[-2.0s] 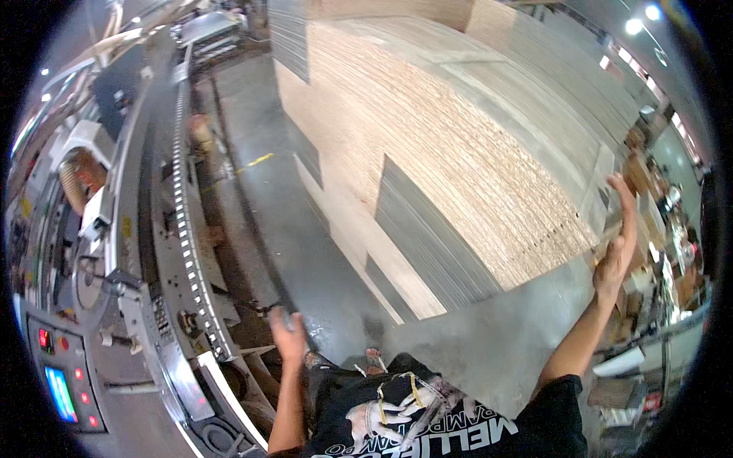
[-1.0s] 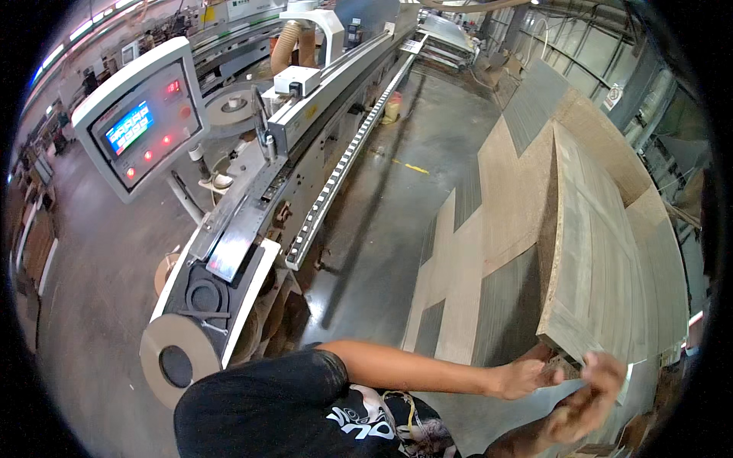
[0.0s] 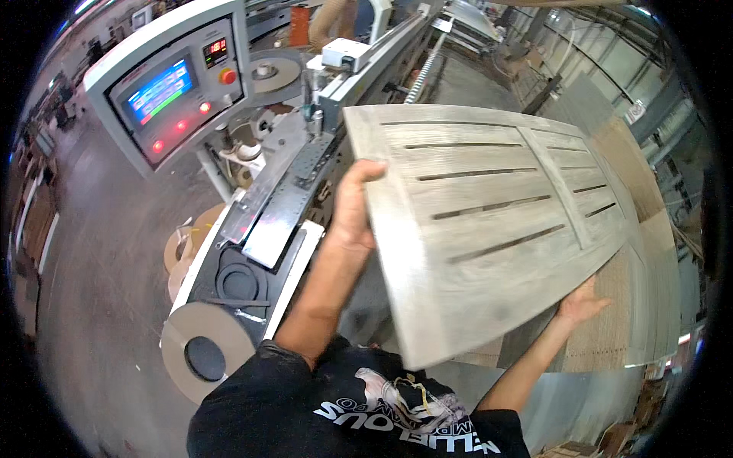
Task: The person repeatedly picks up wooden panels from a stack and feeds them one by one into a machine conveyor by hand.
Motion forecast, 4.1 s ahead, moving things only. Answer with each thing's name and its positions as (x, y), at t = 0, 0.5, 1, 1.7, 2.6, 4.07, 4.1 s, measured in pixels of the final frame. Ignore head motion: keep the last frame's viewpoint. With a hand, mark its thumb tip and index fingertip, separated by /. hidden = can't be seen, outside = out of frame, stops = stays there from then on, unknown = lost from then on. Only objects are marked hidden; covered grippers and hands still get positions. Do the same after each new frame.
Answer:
grey slotted wooden panel: (498, 206) (345, 248) (309, 259) (312, 246) (334, 206) (380, 126) (381, 124)
left hand: (382, 165)/(403, 160) (223, 272)/(226, 272) (228, 324)/(222, 337) (324, 385)/(272, 378) (346, 316)/(296, 301) (270, 231)/(242, 221) (269, 227)/(240, 217)
right hand: (614, 295)/(594, 262) (437, 258)/(429, 251) (370, 240)/(371, 242) (358, 230)/(366, 234) (375, 176)/(377, 181) (378, 190)/(378, 202) (380, 188)/(379, 199)

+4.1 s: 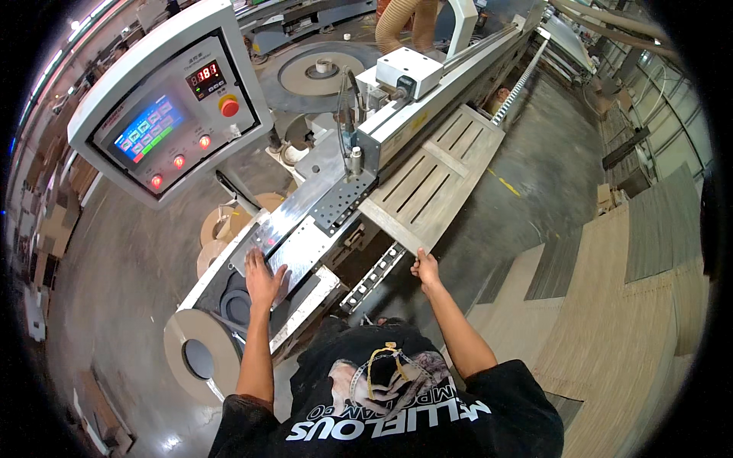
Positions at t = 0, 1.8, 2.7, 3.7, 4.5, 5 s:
grey slotted wooden panel: (441, 172) (522, 71) stops
left hand: (284, 267)/(256, 249) (279, 254)/(261, 237) (279, 254)/(262, 237) (279, 254)/(262, 237) (280, 253)/(263, 236) (303, 267)/(278, 249)

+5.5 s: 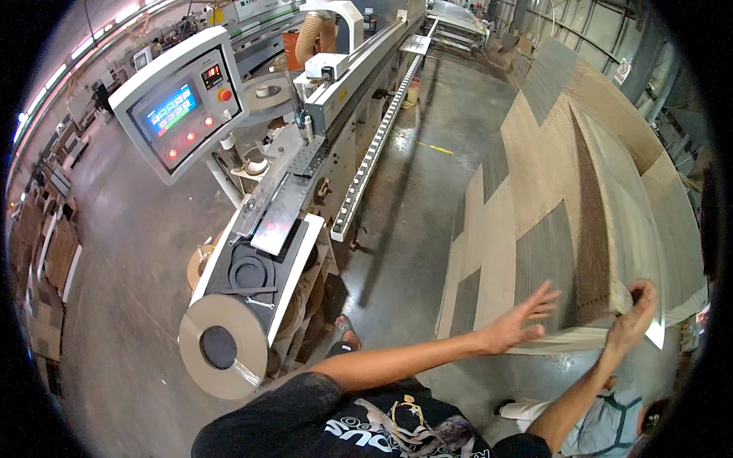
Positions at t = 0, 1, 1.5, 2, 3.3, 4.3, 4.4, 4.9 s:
grey slotted wooden panel: (621, 206) (502, 229) (347, 270) (309, 259) (327, 185) (360, 150) (367, 154) (388, 147)
left hand: (541, 332)/(550, 281) (347, 193)/(367, 187) (227, 291)/(234, 301) (228, 325)/(230, 335) (332, 316)/(276, 301) (338, 234)/(314, 214) (339, 227)/(316, 207) (379, 198)/(360, 179)
right hand: (648, 297)/(636, 289) (613, 319)/(589, 290) (426, 295)/(426, 277) (376, 246)/(366, 254) (375, 189)/(385, 197) (412, 122)/(399, 135) (407, 154)/(407, 152) (463, 448)/(434, 412)

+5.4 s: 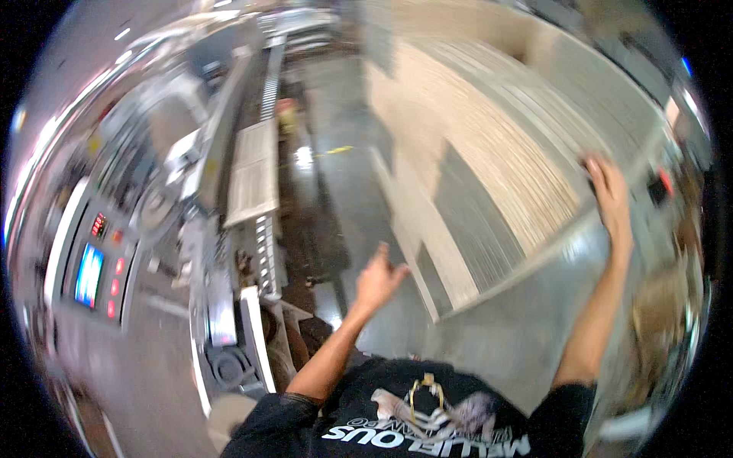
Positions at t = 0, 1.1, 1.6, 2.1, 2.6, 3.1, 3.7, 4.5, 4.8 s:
grey slotted wooden panel: (527, 101) (445, 167) (304, 269) (240, 332) (235, 317) (219, 298) (217, 261) (219, 203) (210, 182)
left hand: (408, 269)/(380, 246) (498, 264)/(510, 267) (215, 357)/(233, 322) (243, 404)/(252, 406) (270, 423)/(275, 434) (335, 413)/(291, 422) (330, 399)/(282, 401) (309, 332)/(262, 332) (302, 305)/(260, 303)
right hand: (594, 165)/(586, 163) (475, 388)/(468, 389) (537, 209)/(501, 195) (346, 292)/(341, 278) (303, 285)/(305, 293) (279, 274)/(301, 278) (278, 255)/(298, 259) (320, 234)/(322, 244) (372, 251)/(371, 257)

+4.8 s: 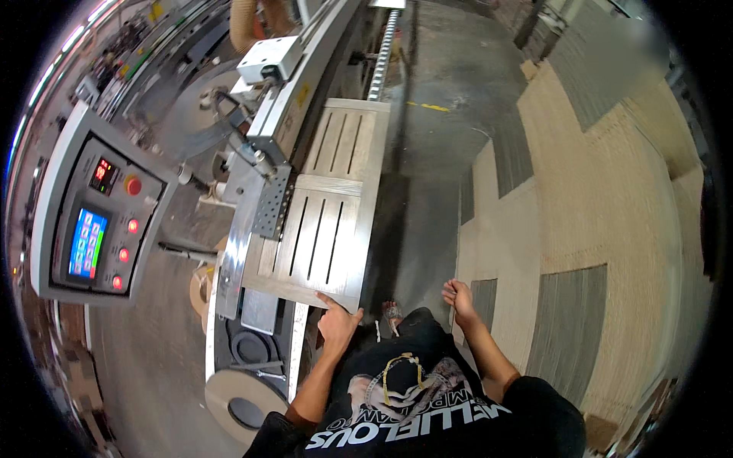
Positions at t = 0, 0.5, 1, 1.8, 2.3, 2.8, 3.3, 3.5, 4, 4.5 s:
grey slotted wooden panel: (326, 200) (341, 170) (362, 50) stops
grey slotted wooden panel: (671, 296) (671, 296) (671, 296) (639, 363) (611, 348) (469, 372) (325, 385) (301, 377) (292, 355) (299, 331)
left hand: (360, 313)/(313, 295) (352, 261)/(310, 239) (385, 297)/(370, 281) (577, 431)/(586, 394) (557, 405)/(555, 382) (295, 359)/(299, 336) (274, 399)/(269, 390) (278, 408)/(272, 402) (299, 409)/(286, 413) (346, 426)/(303, 425)
right hand: (455, 280)/(448, 281) (554, 380)/(570, 373) (646, 393)/(642, 381) unknown

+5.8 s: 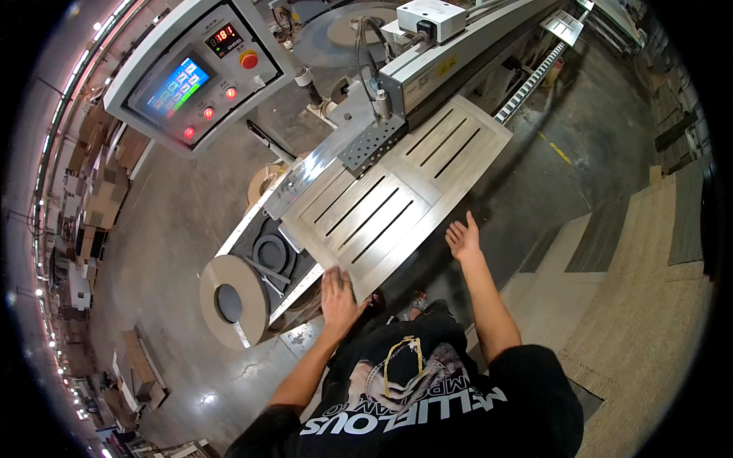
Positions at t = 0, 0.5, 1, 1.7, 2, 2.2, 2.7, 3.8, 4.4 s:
grey slotted wooden panel: (395, 192) (400, 157) (414, 185) (504, 225) stops
grey slotted wooden panel: (651, 403) (651, 403) (651, 403) (645, 375) (616, 383) (607, 349) (590, 299) (359, 267) (333, 263)
left hand: (369, 299)/(343, 268) (417, 264)/(405, 228) (404, 225)/(404, 196) (399, 345)/(404, 319) (464, 457)/(485, 435) outside (459, 445)/(478, 428) (274, 321)/(271, 313) (300, 356)/(269, 345)
right hand: (468, 211)/(454, 222) (504, 332)/(494, 326) outside outside outside outside outside/(479, 437) (420, 282)/(405, 274) (380, 241)/(381, 253)

